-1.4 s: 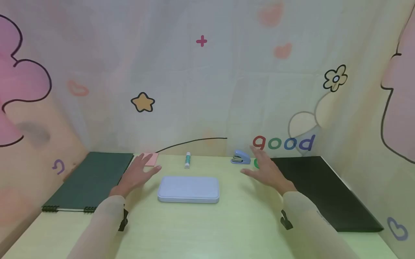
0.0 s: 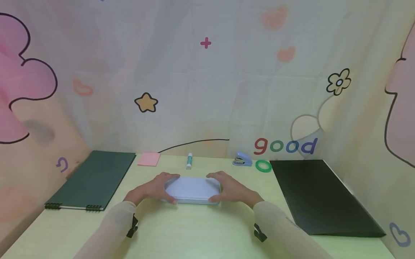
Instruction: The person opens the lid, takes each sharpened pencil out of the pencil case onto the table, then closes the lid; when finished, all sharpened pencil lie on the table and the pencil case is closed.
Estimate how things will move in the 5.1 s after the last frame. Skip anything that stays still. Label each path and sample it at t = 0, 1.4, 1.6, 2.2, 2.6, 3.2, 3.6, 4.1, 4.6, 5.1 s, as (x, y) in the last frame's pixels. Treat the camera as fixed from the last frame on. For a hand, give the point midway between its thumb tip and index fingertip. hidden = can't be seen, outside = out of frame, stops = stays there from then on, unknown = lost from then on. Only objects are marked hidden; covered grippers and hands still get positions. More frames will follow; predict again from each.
left hand: (183, 184) (185, 184) (185, 184) (185, 184) (185, 184) (186, 184) (186, 184) (183, 179) (180, 175) (179, 176)
right hand: (209, 184) (205, 187) (205, 187) (206, 187) (206, 187) (207, 186) (209, 185) (211, 177) (214, 166) (216, 159)

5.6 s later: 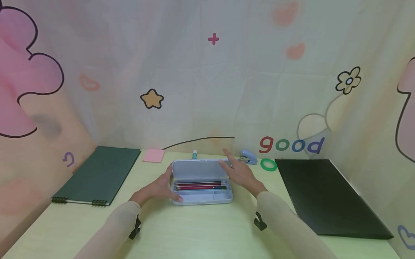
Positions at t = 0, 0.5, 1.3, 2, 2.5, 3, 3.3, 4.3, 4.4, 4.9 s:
left hand: (184, 176) (182, 173) (188, 182) stops
right hand: (223, 154) (224, 151) (226, 150) (230, 145) (208, 175) (206, 180) stops

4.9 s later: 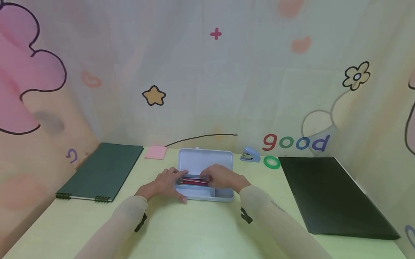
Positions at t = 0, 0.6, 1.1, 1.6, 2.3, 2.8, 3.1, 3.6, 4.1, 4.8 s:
red and black striped pencil with eraser: (204, 180) (211, 181) (224, 176) (240, 174) (259, 178) (260, 180) stops
right hand: (207, 179) (213, 180) (224, 176) (240, 172) (260, 176) (261, 178) (261, 179) (261, 179) (258, 171) (226, 169)

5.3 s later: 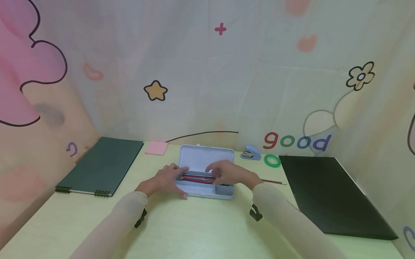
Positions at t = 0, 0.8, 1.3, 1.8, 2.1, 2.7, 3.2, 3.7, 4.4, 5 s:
red pencil with black end: (205, 181) (205, 181) (205, 182) (205, 182) (206, 182) (217, 176) (232, 176) (247, 176) (263, 184) (262, 186)
right hand: (211, 176) (206, 179) (207, 179) (206, 179) (207, 179) (216, 175) (228, 173) (243, 173) (261, 181) (260, 181)

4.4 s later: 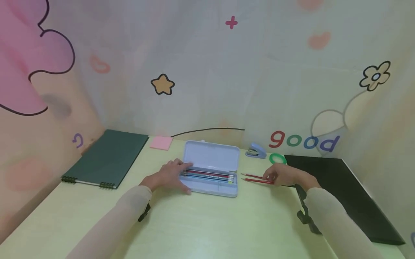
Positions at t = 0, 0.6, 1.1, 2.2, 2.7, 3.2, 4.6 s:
right hand: (266, 180) (264, 179) (264, 178) (262, 176) (261, 176) (259, 173) (213, 173)

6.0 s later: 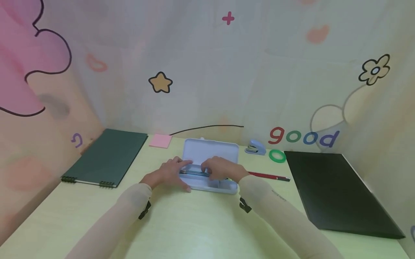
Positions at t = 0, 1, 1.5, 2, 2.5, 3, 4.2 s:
blue striped pencil with eraser: (207, 175) (209, 175) (209, 175) (212, 174) (224, 174) (240, 175) (265, 182)
right hand: (208, 173) (208, 173) (207, 173) (212, 172) (221, 171) (236, 173) (262, 179)

